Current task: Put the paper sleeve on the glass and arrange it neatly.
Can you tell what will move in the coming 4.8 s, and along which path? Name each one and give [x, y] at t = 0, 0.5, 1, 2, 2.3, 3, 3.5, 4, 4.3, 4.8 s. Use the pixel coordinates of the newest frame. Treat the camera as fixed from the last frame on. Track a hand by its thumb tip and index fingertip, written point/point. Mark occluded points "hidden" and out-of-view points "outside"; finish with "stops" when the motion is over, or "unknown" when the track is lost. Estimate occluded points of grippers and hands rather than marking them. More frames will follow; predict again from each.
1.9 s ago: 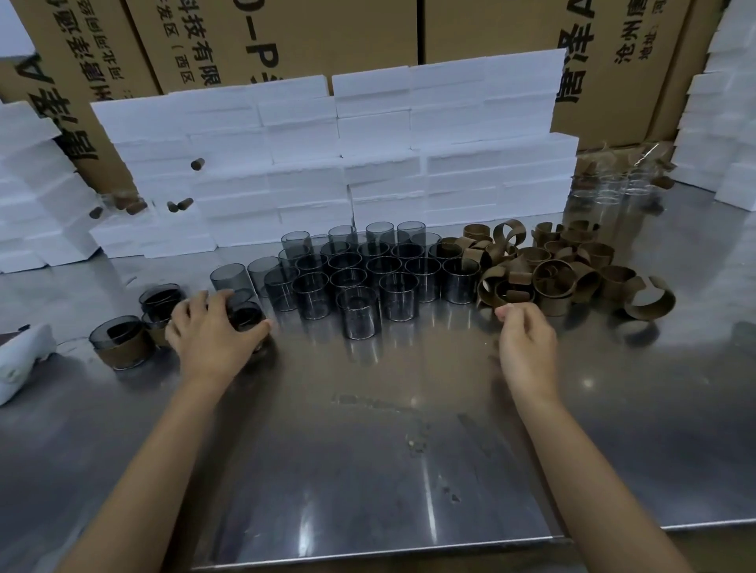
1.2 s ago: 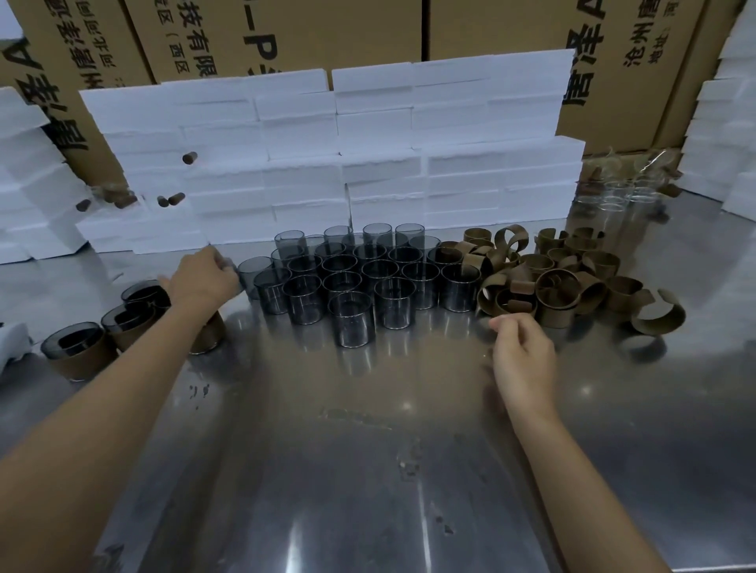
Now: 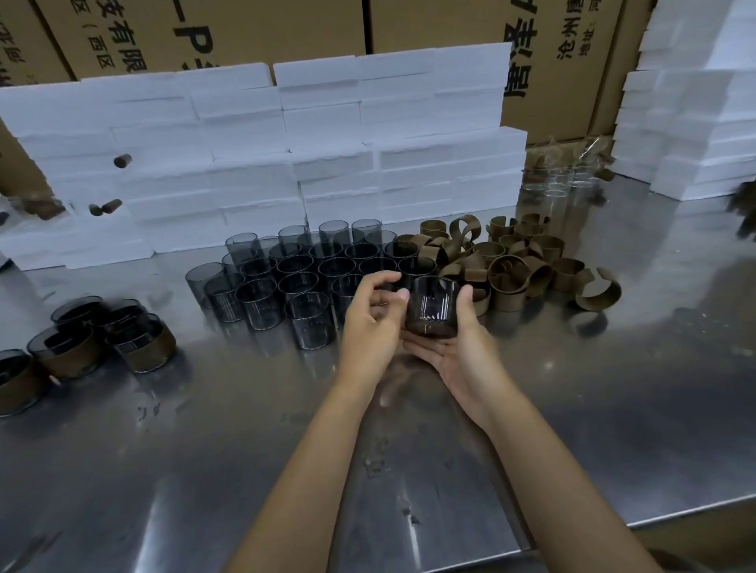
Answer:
smoky glass cup: [431, 306] [421, 301] [438, 317] [424, 297] [439, 304] [413, 310] [428, 317] [419, 312] [426, 304] [414, 308]
left hand: [401, 290]/[406, 278] [429, 286]/[411, 281] [419, 288]/[448, 307] [409, 278]/[413, 280] [437, 277]/[454, 278] [405, 282]/[407, 284] [417, 281]/[438, 294] [393, 283]/[403, 291] [413, 288]/[410, 275] [436, 292]/[402, 293]
right hand: [462, 286]/[420, 298] [445, 295]/[439, 300] [412, 301]/[404, 302] [439, 290]/[442, 287] [431, 284]/[405, 293] [423, 303]/[425, 295] [435, 282]/[416, 291] [439, 292]/[421, 297] [449, 293]/[417, 301] [430, 302]/[409, 295]

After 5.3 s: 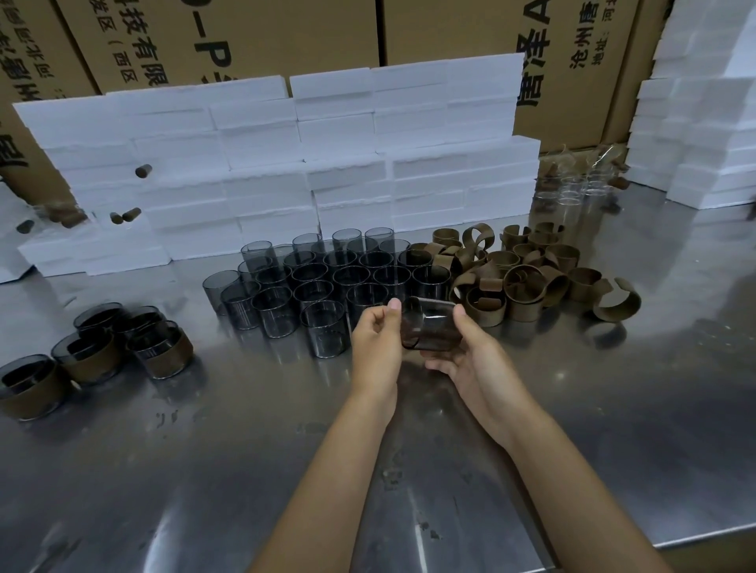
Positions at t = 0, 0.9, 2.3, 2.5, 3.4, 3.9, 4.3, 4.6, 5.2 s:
smoky glass cup: [430, 324] [432, 325] [451, 351] [451, 353] [417, 327] [431, 315] [440, 318] stops
brown paper sleeve: [486, 307] [488, 305] [494, 295] [506, 295] [519, 311] [440, 327] [442, 333] [439, 341] [441, 341]
brown paper sleeve: hidden [467, 297] [474, 309] [476, 311] [415, 310] stops
left hand: [395, 301]/[406, 317] [416, 297]/[423, 304] [483, 327]/[466, 301] [483, 336]/[467, 313] [434, 299]/[429, 304] [437, 296]/[430, 299] [451, 305]/[443, 301] stops
right hand: [452, 308]/[424, 310] [485, 325]/[491, 303] [508, 282]/[486, 303] [532, 285]/[497, 303] [492, 289]/[496, 309] [431, 343]/[442, 331] [465, 291]/[448, 284] [458, 294]/[421, 304] [463, 295]/[428, 303]

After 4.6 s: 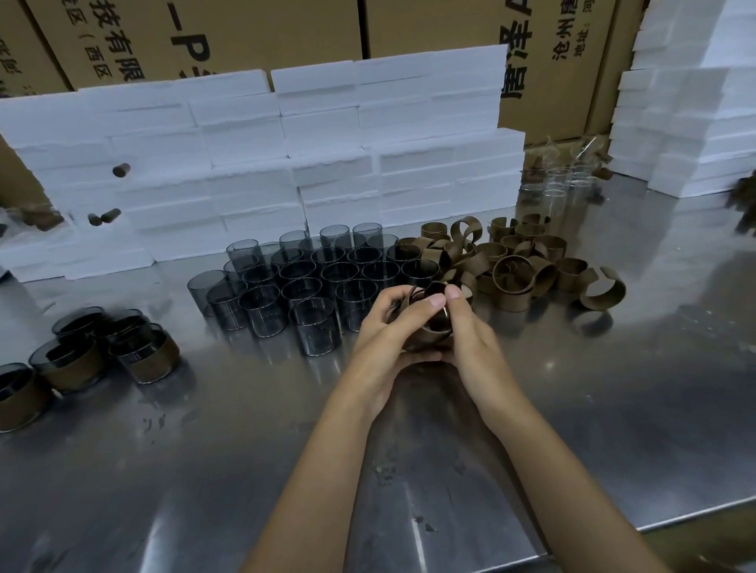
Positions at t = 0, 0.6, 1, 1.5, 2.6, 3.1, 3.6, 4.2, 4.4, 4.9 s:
smoky glass cup: [428, 314] [429, 313] [438, 322] [418, 346] [440, 304] [407, 286] [338, 273] [184, 354] [158, 346] [135, 343]
brown paper sleeve: [429, 334] [430, 335] [438, 332] [417, 333] [449, 305] [407, 286] [344, 283] [196, 366] [181, 362] [141, 352]
glass with brown sleeve: [147, 353] [147, 353] [147, 353] [147, 353] [147, 353] [147, 353] [147, 353] [136, 350] [117, 364] [87, 378]
left hand: [443, 303]/[430, 296] [440, 300]/[432, 293] [446, 292]/[441, 290] [409, 299]/[427, 312] [444, 310]/[427, 281] [387, 275]/[399, 279] [369, 270]/[333, 238] [226, 339]/[180, 332] [193, 332]/[162, 324] [199, 304]/[200, 287]
right hand: [447, 287]/[410, 298] [452, 288]/[417, 297] [459, 298]/[441, 297] [422, 294]/[418, 305] [467, 293]/[434, 287] [423, 304]/[421, 276] [439, 314]/[435, 297] [456, 320]/[445, 307] [455, 319]/[443, 309] [451, 318]/[436, 312]

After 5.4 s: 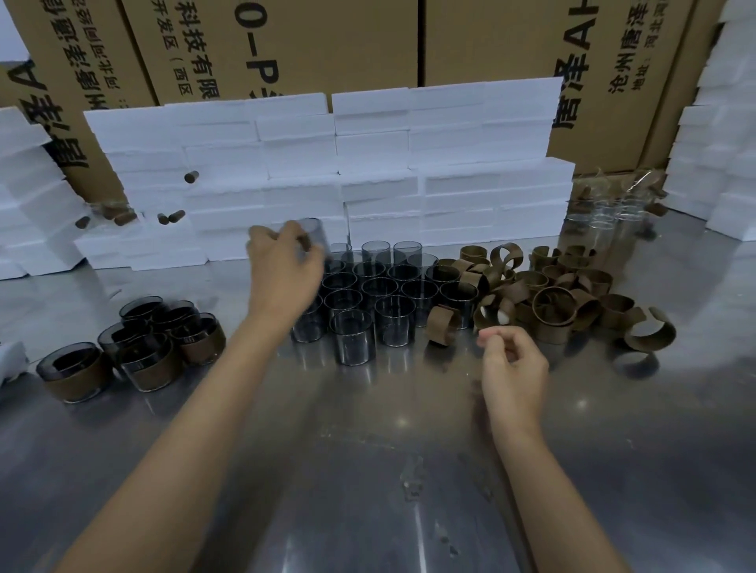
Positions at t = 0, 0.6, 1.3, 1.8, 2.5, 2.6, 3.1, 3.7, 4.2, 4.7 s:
smoky glass cup: [305, 240] [476, 327] [459, 332] [474, 333] [468, 339] [466, 338] [470, 325] [453, 333] [451, 335] [426, 329]
left hand: [318, 247]/[314, 245] [495, 313]/[465, 313] [440, 315]/[463, 320] [471, 317]/[461, 314] [461, 299]/[492, 324] [455, 301]/[481, 320] [451, 322]/[460, 299] [445, 303]/[442, 318] [424, 327]/[438, 319] [415, 298]/[422, 311]
right hand: [494, 341]/[478, 335] [499, 303]/[462, 306] [470, 315]/[445, 319] [505, 320]/[483, 312] [474, 314]/[468, 305] [476, 316]/[480, 300] [496, 313]/[460, 315] [469, 317]/[446, 316] [475, 328]/[459, 325] [469, 341]/[457, 333]

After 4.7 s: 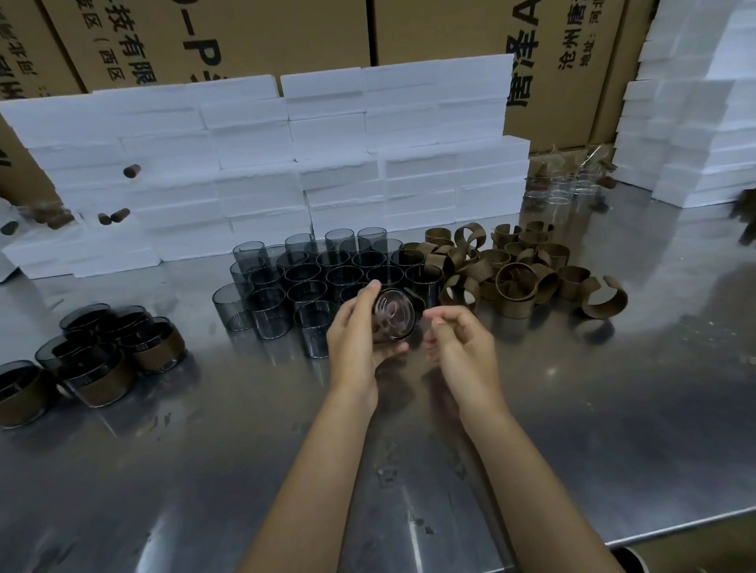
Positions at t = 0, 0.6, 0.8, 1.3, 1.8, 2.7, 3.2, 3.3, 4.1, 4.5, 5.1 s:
smoky glass cup: [392, 314] [381, 318] [389, 322] [419, 324] [413, 318] [412, 315] [435, 347] [438, 351] [435, 366] [456, 353] [411, 320]
brown paper sleeve: hidden [425, 306] [451, 309] [442, 323] [415, 324] [411, 333] [436, 336] [438, 339] [436, 349] [461, 339] [411, 319]
left hand: [380, 284]/[388, 297] [375, 292]/[381, 293] [377, 291]/[389, 289] [433, 301]/[426, 292] [417, 294]/[419, 291] [401, 284]/[418, 295] [417, 296]/[437, 310] [422, 298]/[443, 312] [418, 293]/[417, 338] [471, 317]/[460, 326] [390, 294]/[428, 291]
right hand: [437, 323]/[424, 316] [435, 303]/[433, 304] [464, 309]/[459, 302] [444, 320]/[438, 295] [421, 278]/[400, 298] [431, 289]/[414, 304] [442, 301]/[432, 309] [440, 303]/[432, 307] [429, 305]/[427, 319] [476, 285]/[456, 307] [438, 295]/[418, 291]

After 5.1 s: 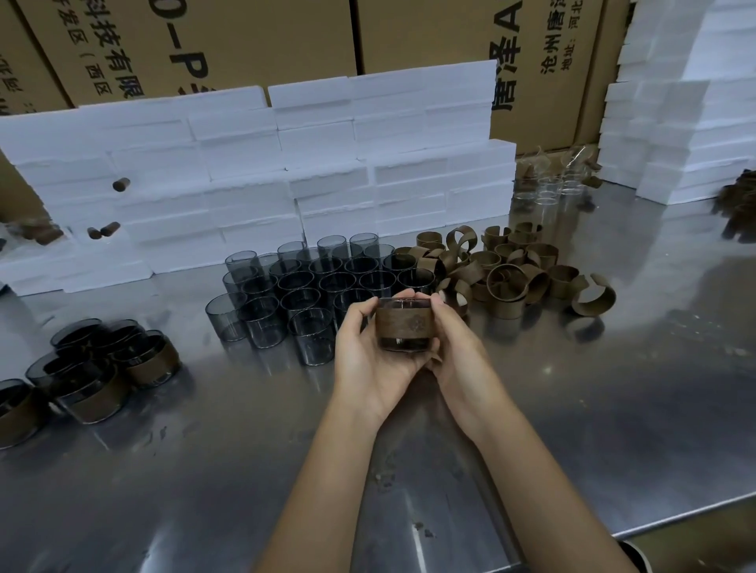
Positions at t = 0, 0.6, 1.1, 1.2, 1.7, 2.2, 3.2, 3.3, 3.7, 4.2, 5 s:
smoky glass cup: [404, 325] [283, 313] [189, 355] [187, 352] [184, 353] stops
smoky glass cup: [226, 319] [226, 319] [226, 319] [226, 319] [208, 293] [390, 281] [413, 323] [413, 324] [422, 317] [421, 329] [425, 324]
brown paper sleeve: [404, 324] [294, 314] hidden hidden hidden [185, 364] stops
left hand: [382, 300]/[420, 295] [299, 284]/[271, 304] [213, 344]/[191, 344] [205, 344]/[184, 333] [205, 303]/[199, 300] [388, 270]/[368, 270] [389, 310]/[397, 302] [397, 302]/[399, 303] [405, 295]/[433, 308] [391, 311]/[400, 310] [415, 299]/[414, 301]
right hand: [430, 298]/[410, 296] [440, 301]/[418, 311] [442, 306]/[420, 315] [442, 307]/[420, 315] [439, 309]/[417, 317] [443, 295]/[419, 307] [428, 325]/[417, 307] [417, 324]/[425, 306] [420, 300]/[396, 307] [450, 311]/[416, 320] [439, 293]/[427, 298]

